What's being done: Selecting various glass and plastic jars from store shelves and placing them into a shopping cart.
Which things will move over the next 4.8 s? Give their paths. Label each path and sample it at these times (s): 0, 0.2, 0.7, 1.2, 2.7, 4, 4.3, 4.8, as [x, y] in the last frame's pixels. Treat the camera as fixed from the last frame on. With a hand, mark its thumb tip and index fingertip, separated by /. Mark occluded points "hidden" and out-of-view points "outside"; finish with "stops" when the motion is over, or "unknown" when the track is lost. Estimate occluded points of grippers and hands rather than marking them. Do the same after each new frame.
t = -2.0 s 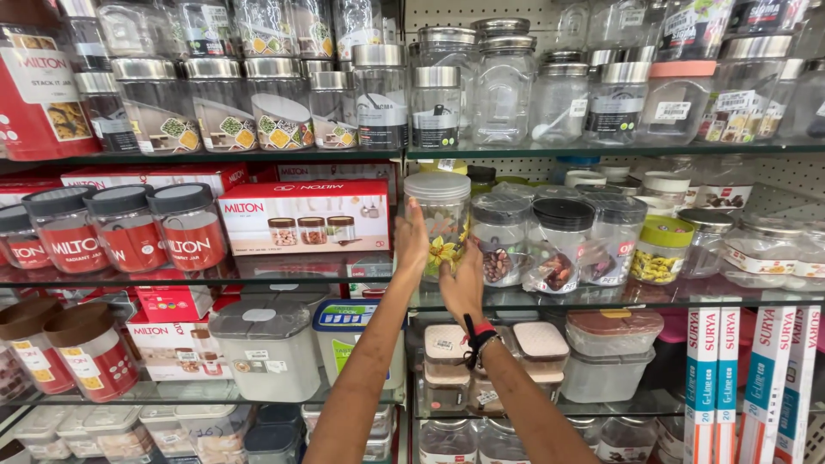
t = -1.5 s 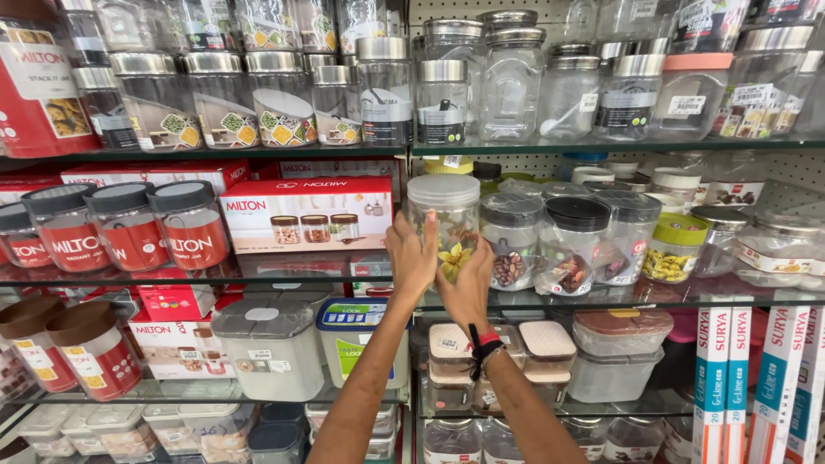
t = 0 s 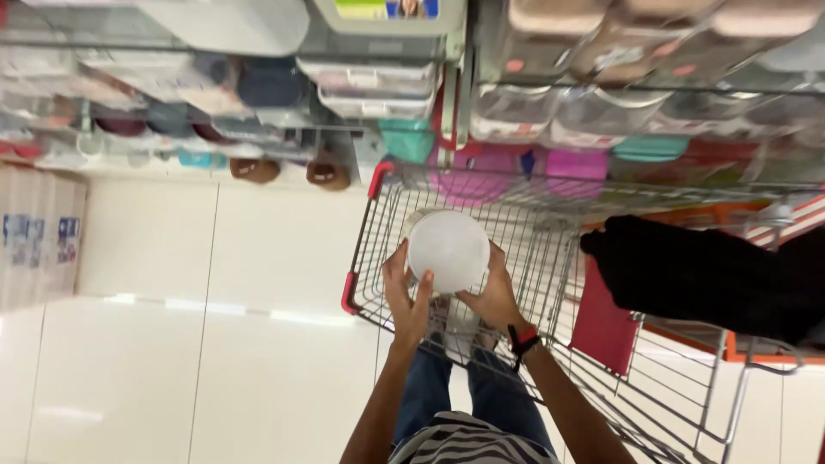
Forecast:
clear jar with yellow flower print and translucent lid: [446, 253] [444, 224] [433, 183] [424, 203] stops
wrapped three-pack of jars with grey and black lids: hidden hidden hidden hidden outside [663, 289] [547, 280] [514, 245]
left hand: [425, 271]/[404, 241] [430, 236]/[413, 214] [418, 190]/[406, 176] [426, 212]/[406, 195] outside [509, 339]/[444, 220] [468, 303]/[428, 234] [463, 261]/[440, 213]
right hand: [452, 290]/[485, 240] [456, 257]/[474, 216] [448, 217]/[459, 177] [456, 249]/[468, 217] outside [695, 299]/[779, 259] [584, 299]/[628, 259] [541, 259]/[582, 230]

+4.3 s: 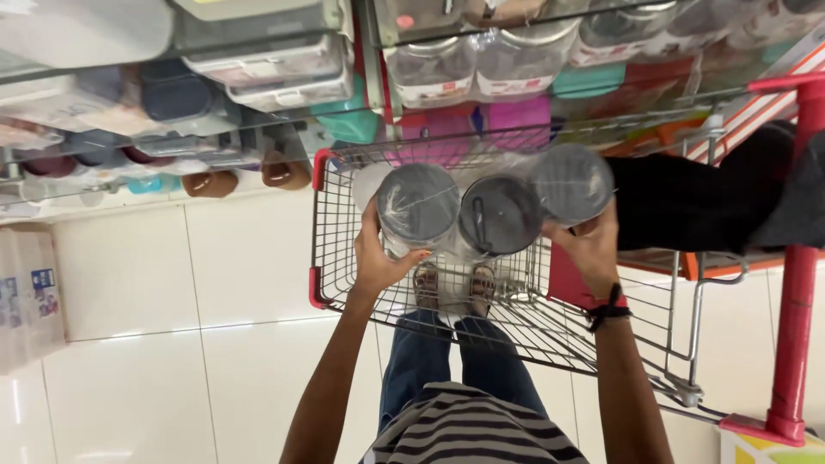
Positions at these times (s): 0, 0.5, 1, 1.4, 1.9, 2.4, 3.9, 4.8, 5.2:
wrapped three-pack of jars with grey and black lids: [496, 213] [517, 98] [519, 72] [507, 67] [528, 136] stops
three-pack of large clear jars with steel lids: hidden hidden hidden hidden hidden hidden outside [563, 181] [490, 232]
left hand: [430, 253]/[378, 194] [434, 222]/[403, 179] [442, 199]/[415, 166] [439, 191]/[416, 157] [450, 221]/[440, 195] [523, 190]/[513, 145] outside [471, 246]/[400, 179] [442, 254]/[403, 221]
right hand: [543, 227]/[579, 179] [511, 205]/[547, 168] [514, 193]/[547, 160] [498, 188]/[533, 158] [504, 215]/[541, 194] [561, 189]/[592, 158] outside [665, 229]/[678, 213] [570, 249]/[567, 251]

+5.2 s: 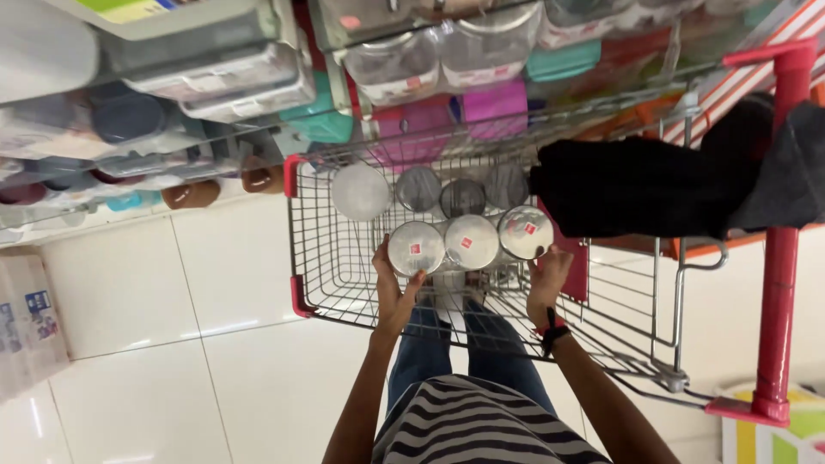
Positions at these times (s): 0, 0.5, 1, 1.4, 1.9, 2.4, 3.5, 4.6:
three-pack of large clear jars with steel lids: [470, 242] [469, 197] [466, 190] [499, 169] stops
small jar with green lid and yellow label: outside outside outside outside outside outside [522, 228] [344, 216]
left hand: [422, 269]/[383, 237] [427, 208]/[397, 177] [428, 190]/[397, 162] [434, 219]/[399, 191] [581, 208]/[557, 134] outside [504, 307]/[452, 225] [320, 214]/[322, 213]
right hand: [556, 250]/[554, 251] [538, 195]/[544, 203] [530, 185]/[537, 192] [540, 208]/[554, 204] [664, 176]/[703, 147] outside [496, 269]/[569, 203] [359, 239]/[354, 196]

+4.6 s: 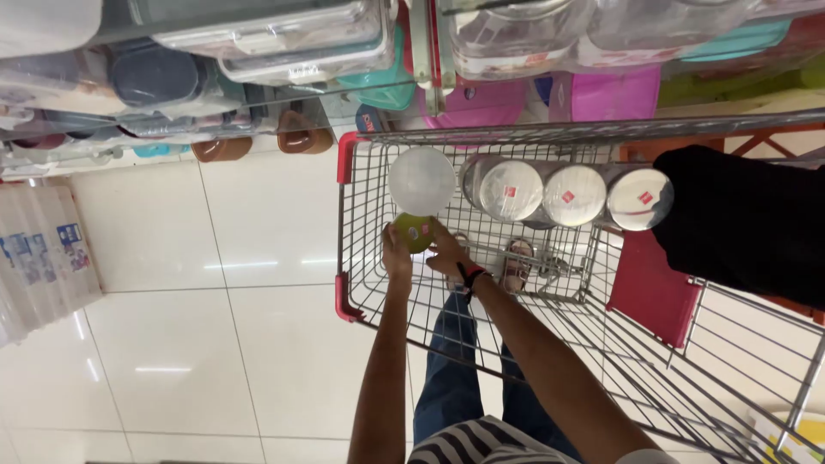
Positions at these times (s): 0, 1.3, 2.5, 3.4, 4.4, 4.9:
small jar with green lid and yellow label: [414, 232] hidden hidden [418, 257] stops
small glass jar with shiny metal lid: hidden hidden hidden [597, 388] [454, 266] [459, 276]
left hand: [392, 226]/[389, 223] outside unknown
right hand: [428, 260]/[429, 212] outside unknown

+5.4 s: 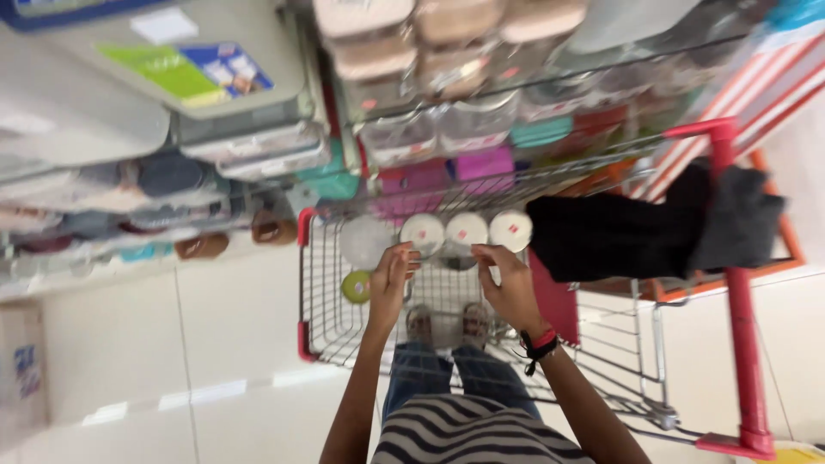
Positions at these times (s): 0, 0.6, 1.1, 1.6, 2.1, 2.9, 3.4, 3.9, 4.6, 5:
three-pack of small clear jars with steel lids: hidden hidden hidden outside outside outside [452, 256] [490, 271] [481, 262] [480, 285]
left hand: [402, 257]/[410, 246] [823, 180]/outside outside outside outside [635, 167]/[585, 44] [406, 310]/[346, 261] [454, 302]/[426, 255] [451, 280]/[444, 251] [446, 298]/[449, 281]
right hand: [478, 267]/[474, 248] outside outside outside outside outside [545, 241]/[543, 220] [544, 260]/[539, 257] [516, 277]/[520, 255] [509, 295]/[514, 278]

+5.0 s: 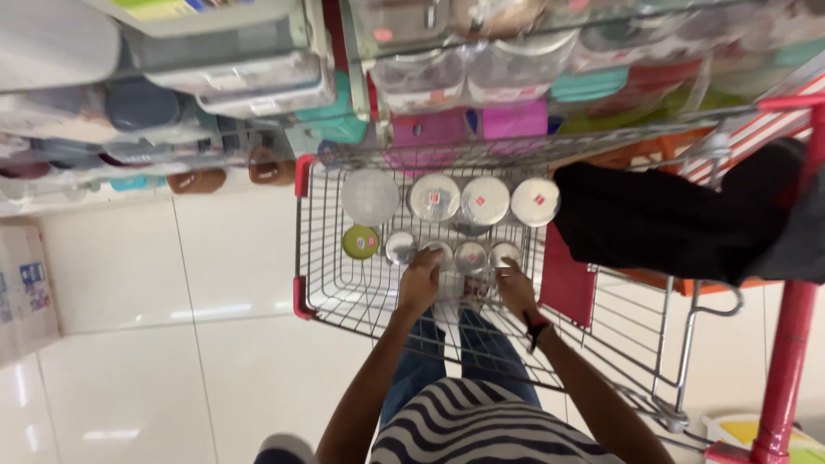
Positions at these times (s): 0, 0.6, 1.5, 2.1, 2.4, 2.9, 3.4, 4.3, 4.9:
large clear jar with yellow lid: outside outside outside outside outside [445, 262] [428, 303] [401, 309] [382, 283]
left hand: [436, 267]/[440, 250] [474, 237]/[448, 185] outside outside outside [354, 368]/[346, 263] [393, 308]/[389, 273] [388, 307]/[382, 283] [372, 275]/[364, 261]
right hand: [499, 272]/[507, 257] [501, 215]/[495, 203] outside outside outside [482, 328]/[510, 243] [444, 337]/[457, 276] [420, 338]/[417, 285] [397, 286]/[398, 276]

